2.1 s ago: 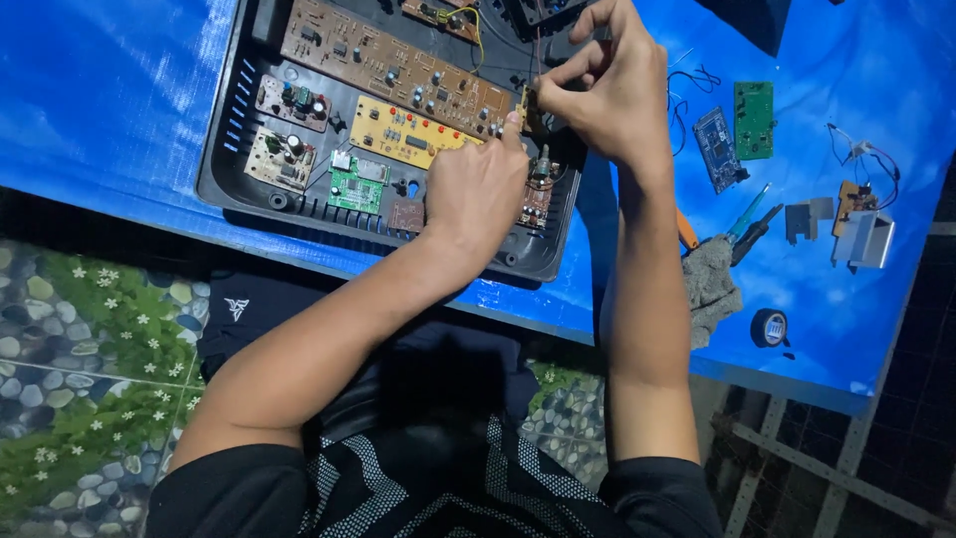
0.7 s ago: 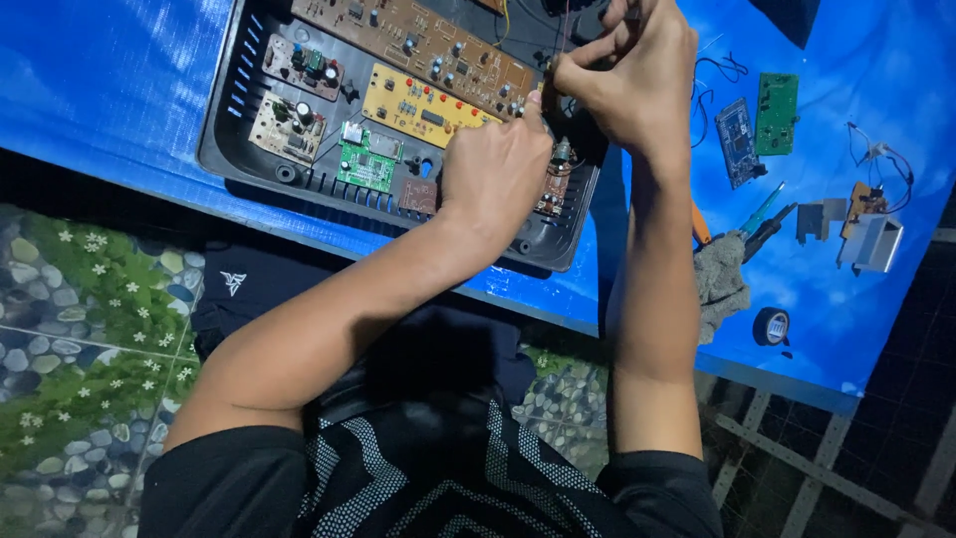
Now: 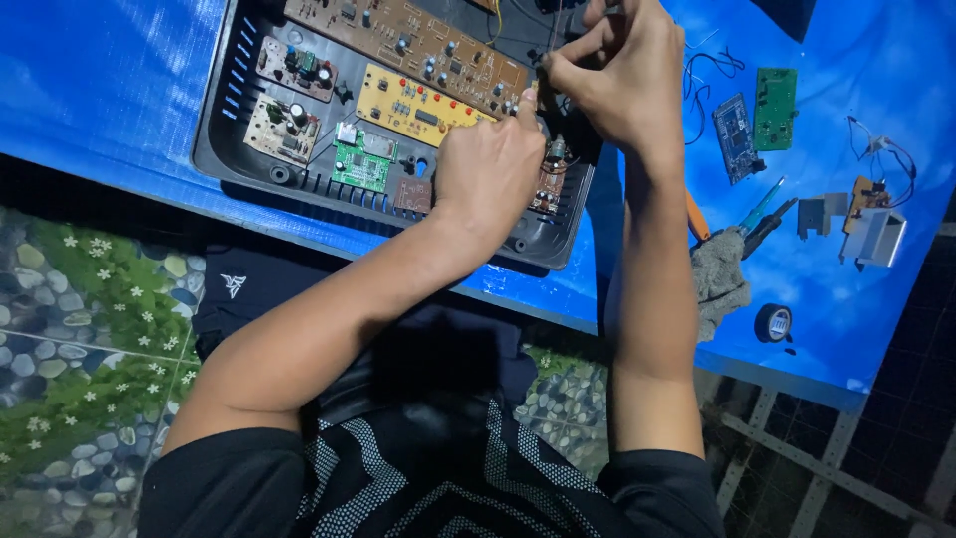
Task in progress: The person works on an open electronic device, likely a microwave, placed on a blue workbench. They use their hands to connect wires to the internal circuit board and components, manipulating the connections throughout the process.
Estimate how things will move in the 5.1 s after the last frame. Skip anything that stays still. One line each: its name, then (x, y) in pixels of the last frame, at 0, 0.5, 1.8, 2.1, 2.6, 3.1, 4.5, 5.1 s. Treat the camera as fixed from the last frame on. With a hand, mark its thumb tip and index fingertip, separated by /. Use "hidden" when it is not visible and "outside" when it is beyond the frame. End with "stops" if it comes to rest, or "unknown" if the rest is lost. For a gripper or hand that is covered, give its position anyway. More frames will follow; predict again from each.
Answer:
thin white wire: hidden hidden (567, 93) (564, 81) (550, 55) (549, 56) (586, 120) (549, 82)
left hand: (513, 137)/(523, 87) (511, 139)/(524, 86) (520, 130)/(526, 82) (529, 130)/(534, 79) (540, 127)/(508, 132) (540, 126)/(508, 130) (530, 126)/(526, 84) (435, 121)/(436, 87)
right hand: (554, 57)/(586, 27) (549, 60)/(579, 26) (582, 60)/(586, 45) (581, 55)/(579, 43) (570, 58)/(562, 42) (564, 60)/(564, 41) (602, 107)/(595, 86) (570, 92)/(563, 72)

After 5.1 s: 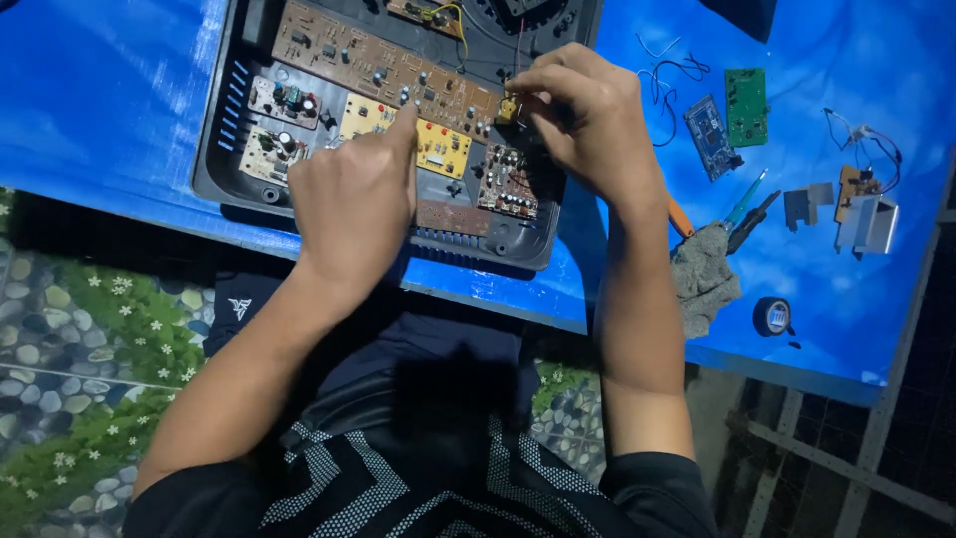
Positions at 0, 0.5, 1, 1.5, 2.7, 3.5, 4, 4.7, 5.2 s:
thin white wire: (506, 93) (491, 112) (480, 111) (494, 108) (507, 89) (494, 72) (485, 90) (486, 98) (482, 104)
left hand: (401, 137)/(399, 106) (393, 143)/(401, 101) (393, 153)/(402, 101) (401, 141)/(394, 97) (381, 105)/(380, 117) (378, 107)/(383, 115) (376, 106)/(381, 105) (443, 113)/(442, 93) (445, 108)/(451, 92)
right hand: (528, 100)/(517, 82) (514, 110)/(503, 95) (502, 116)/(487, 93) (513, 108)/(498, 84) (522, 92)/(513, 68) (509, 76)/(498, 50) (493, 92)/(478, 66) (488, 98)/(477, 77) (480, 103)/(479, 91)

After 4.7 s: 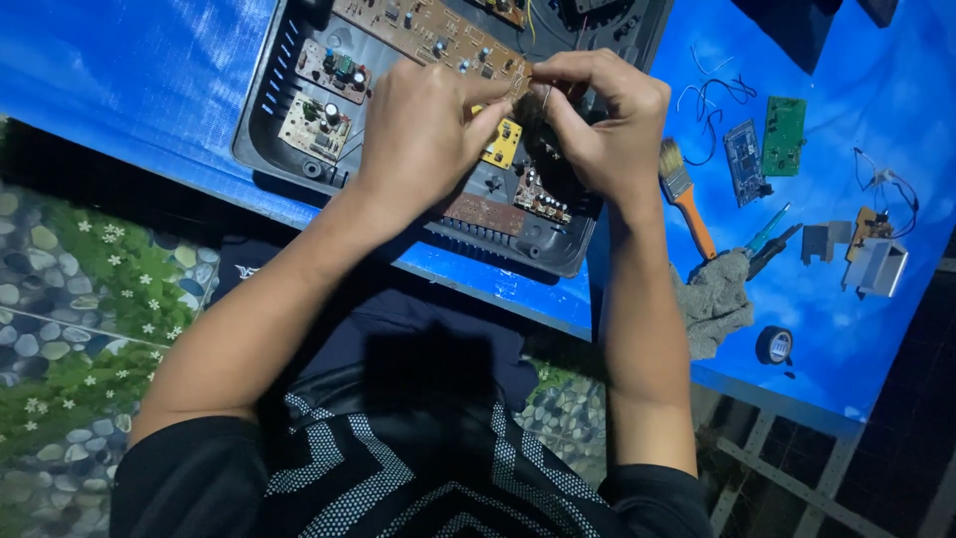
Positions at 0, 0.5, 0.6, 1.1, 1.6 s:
thin white wire: (544, 91) (540, 97) (535, 98) (528, 99) (527, 117)
right hand: (545, 92)/(539, 68) (535, 96)/(538, 83) (532, 101)/(535, 89) (532, 109)/(535, 99) (550, 127)/(531, 104)

